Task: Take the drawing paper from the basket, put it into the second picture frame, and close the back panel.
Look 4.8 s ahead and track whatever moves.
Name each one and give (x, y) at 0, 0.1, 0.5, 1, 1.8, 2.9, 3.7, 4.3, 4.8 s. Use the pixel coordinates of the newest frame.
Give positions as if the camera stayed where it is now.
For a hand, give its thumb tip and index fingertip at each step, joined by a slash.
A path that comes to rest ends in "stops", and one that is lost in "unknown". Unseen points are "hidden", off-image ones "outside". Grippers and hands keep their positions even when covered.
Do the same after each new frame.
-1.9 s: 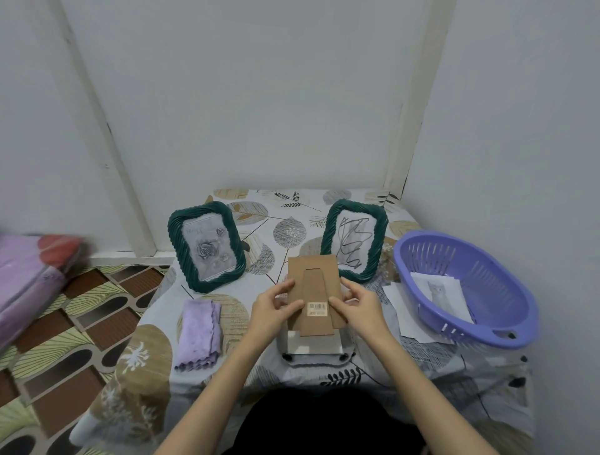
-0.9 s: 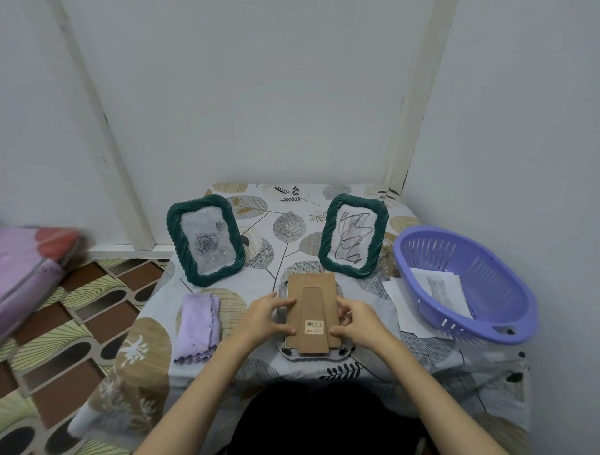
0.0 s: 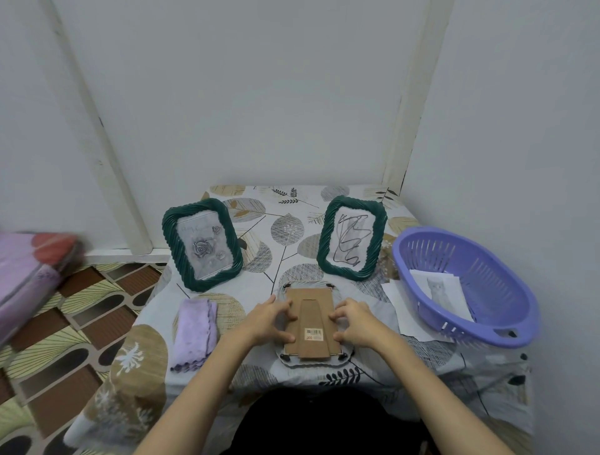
left hand: (293, 339)/(294, 316) (293, 339)/(295, 314) (294, 337)/(297, 305) (290, 336)/(298, 304) (295, 290)/(291, 280) (300, 307)/(291, 298) (312, 348)/(303, 327) (282, 335)/(283, 320) (298, 359)/(291, 336)
right hand: (331, 330)/(329, 311) (330, 306)/(331, 292) (324, 302)/(327, 283) (325, 301)/(328, 284) (328, 304)/(333, 289) (326, 308)/(333, 284) (337, 356)/(341, 353) (334, 343)/(329, 321) (331, 348)/(329, 323)

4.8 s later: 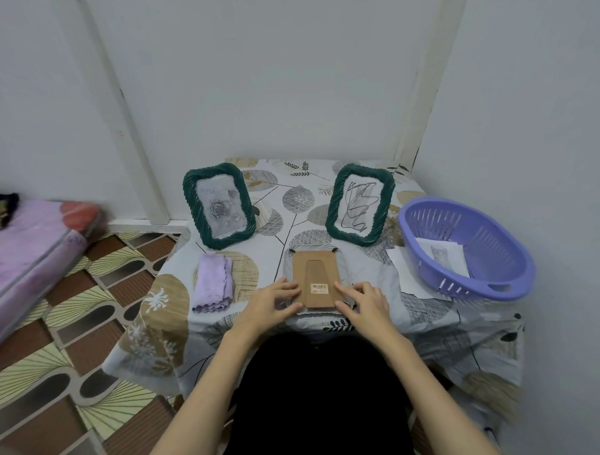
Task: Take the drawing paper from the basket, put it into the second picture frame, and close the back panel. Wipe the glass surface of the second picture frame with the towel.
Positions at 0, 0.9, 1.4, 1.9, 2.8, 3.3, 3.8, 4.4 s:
grey picture frame: (317, 281) (320, 272) (340, 253) (313, 278) stops
lilac folded towel: (213, 281) (213, 281) (213, 281) (213, 281) (242, 272) (330, 250) (317, 253) (309, 268)
left hand: (305, 307)/(299, 289) (280, 254)/(285, 257) (297, 264)/(293, 259) (296, 281)/(276, 258) (242, 267)/(234, 237) (286, 242)/(299, 244) (287, 266)/(286, 249) (284, 267)/(283, 247)
right hand: (336, 300)/(335, 279) (331, 276)/(346, 257) (354, 248)/(354, 221) (327, 291)/(346, 275) (322, 285)/(341, 262) (322, 250)/(332, 226) (310, 258)/(308, 246) (315, 283)/(304, 269)

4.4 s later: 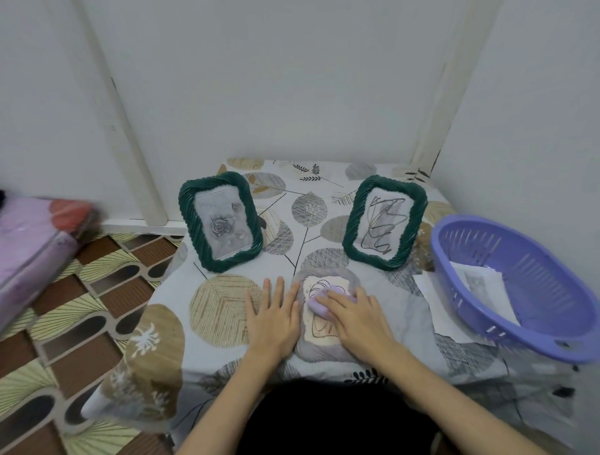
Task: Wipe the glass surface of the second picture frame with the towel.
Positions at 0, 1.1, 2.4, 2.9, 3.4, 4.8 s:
lilac folded towel: (326, 302) (327, 322) (340, 325) (352, 331) (358, 345) (338, 288)
right hand: (333, 319)/(320, 300) (328, 335)/(318, 319) (326, 330)/(326, 328) (348, 331)/(340, 322) (355, 357)/(346, 335) (335, 287)/(331, 279)

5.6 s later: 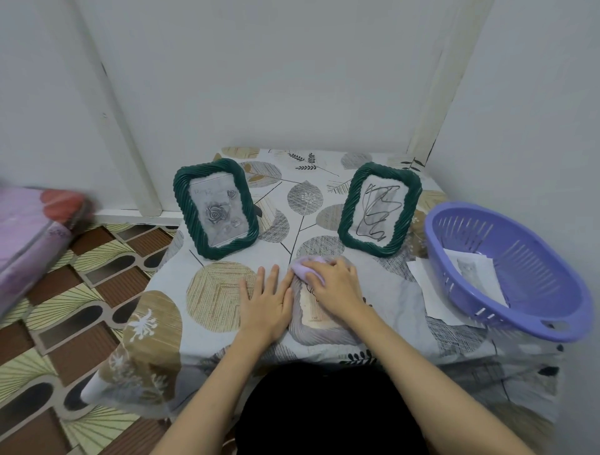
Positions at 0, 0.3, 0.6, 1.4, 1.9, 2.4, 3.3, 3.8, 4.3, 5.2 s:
grey picture frame: (323, 298) (323, 298) (323, 298) (323, 298) (323, 298) (323, 298) (330, 297) (330, 278) (328, 269) (299, 206)
lilac folded towel: (310, 272) (318, 296) (316, 311) (327, 315) (357, 315) (314, 302) (240, 302) stops
left hand: (290, 287)/(290, 264) (289, 287)/(290, 262) (288, 287)/(291, 262) (289, 286)/(290, 263) (290, 286)/(290, 264) (313, 294)/(300, 256) (309, 307)/(294, 269) (307, 276)/(290, 222) (302, 265)/(284, 208) (279, 204)/(269, 162)
right hand: (309, 270)/(303, 258) (321, 302)/(312, 291) (319, 323)/(308, 315) (331, 330)/(316, 316) (363, 312)/(348, 300) (344, 310)/(329, 278) (356, 305)/(364, 291) (363, 294)/(373, 256) (349, 254)/(365, 207) (320, 195)/(322, 144)

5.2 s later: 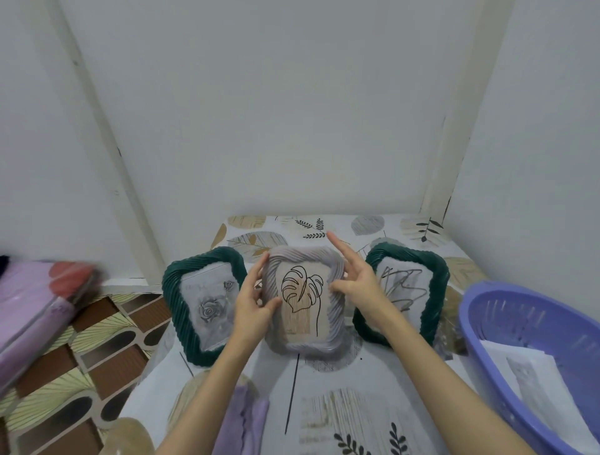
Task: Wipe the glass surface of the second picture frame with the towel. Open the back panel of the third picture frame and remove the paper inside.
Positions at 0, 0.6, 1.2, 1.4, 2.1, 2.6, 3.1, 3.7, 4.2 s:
grey picture frame: (304, 301) (307, 286) stops
green picture frame with scribble drawing: (403, 295) (403, 295) (403, 295) (403, 295) (402, 300) (363, 370) (403, 415) outside outside
brown cardboard back panel: hidden hidden hidden hidden hidden hidden (402, 424) outside outside
white paper with scribble drawing: (403, 294) (403, 294) (403, 294) (403, 294) (400, 300) (363, 368) hidden hidden hidden
left hand: (281, 298)/(268, 252) (289, 284)/(278, 242) (292, 286)/(280, 243) (291, 285)/(281, 243) (378, 301)/(365, 264) (354, 355)/(348, 322) (329, 342)/(335, 332) (322, 375)/(322, 334) (312, 369)/(314, 361)
right hand: (328, 287)/(326, 231) (332, 274)/(320, 237) (327, 270)/(320, 232) (327, 270)/(321, 233) (437, 294)/(447, 251) (411, 323)/(426, 291) (443, 369)/(433, 330) (406, 381)/(406, 345) (390, 375)/(386, 364)

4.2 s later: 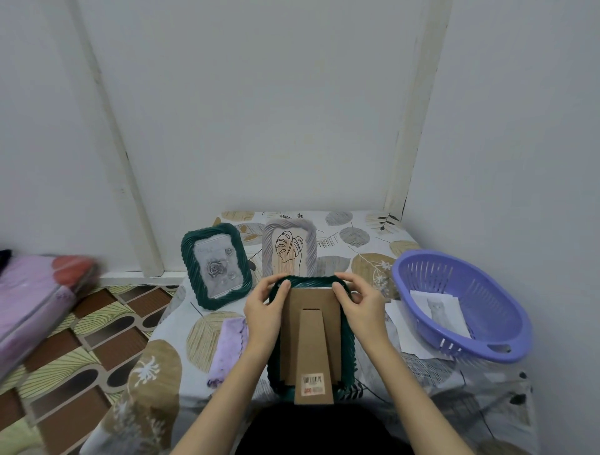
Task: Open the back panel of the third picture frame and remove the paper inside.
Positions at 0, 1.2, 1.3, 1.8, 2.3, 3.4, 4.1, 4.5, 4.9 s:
brown cardboard back panel: (311, 338) (312, 339) (312, 340) (313, 338) (313, 338) (314, 336) (316, 329) (318, 325) (322, 323)
left hand: (288, 282)/(289, 275) (294, 338)/(289, 320) (293, 338)/(288, 321) (297, 365)/(292, 342) (295, 359)/(288, 335) (286, 345)/(291, 334) (304, 334)/(294, 322) (303, 332)/(297, 314) (296, 319)/(301, 314)
right hand: (335, 283)/(332, 276) (315, 338)/(337, 321) (316, 338)/(332, 326) (339, 367)/(340, 350) (338, 366)/(339, 359) (332, 342)/(331, 342) (309, 356)/(331, 338) (312, 359)/(330, 335) (318, 350)/(337, 333)

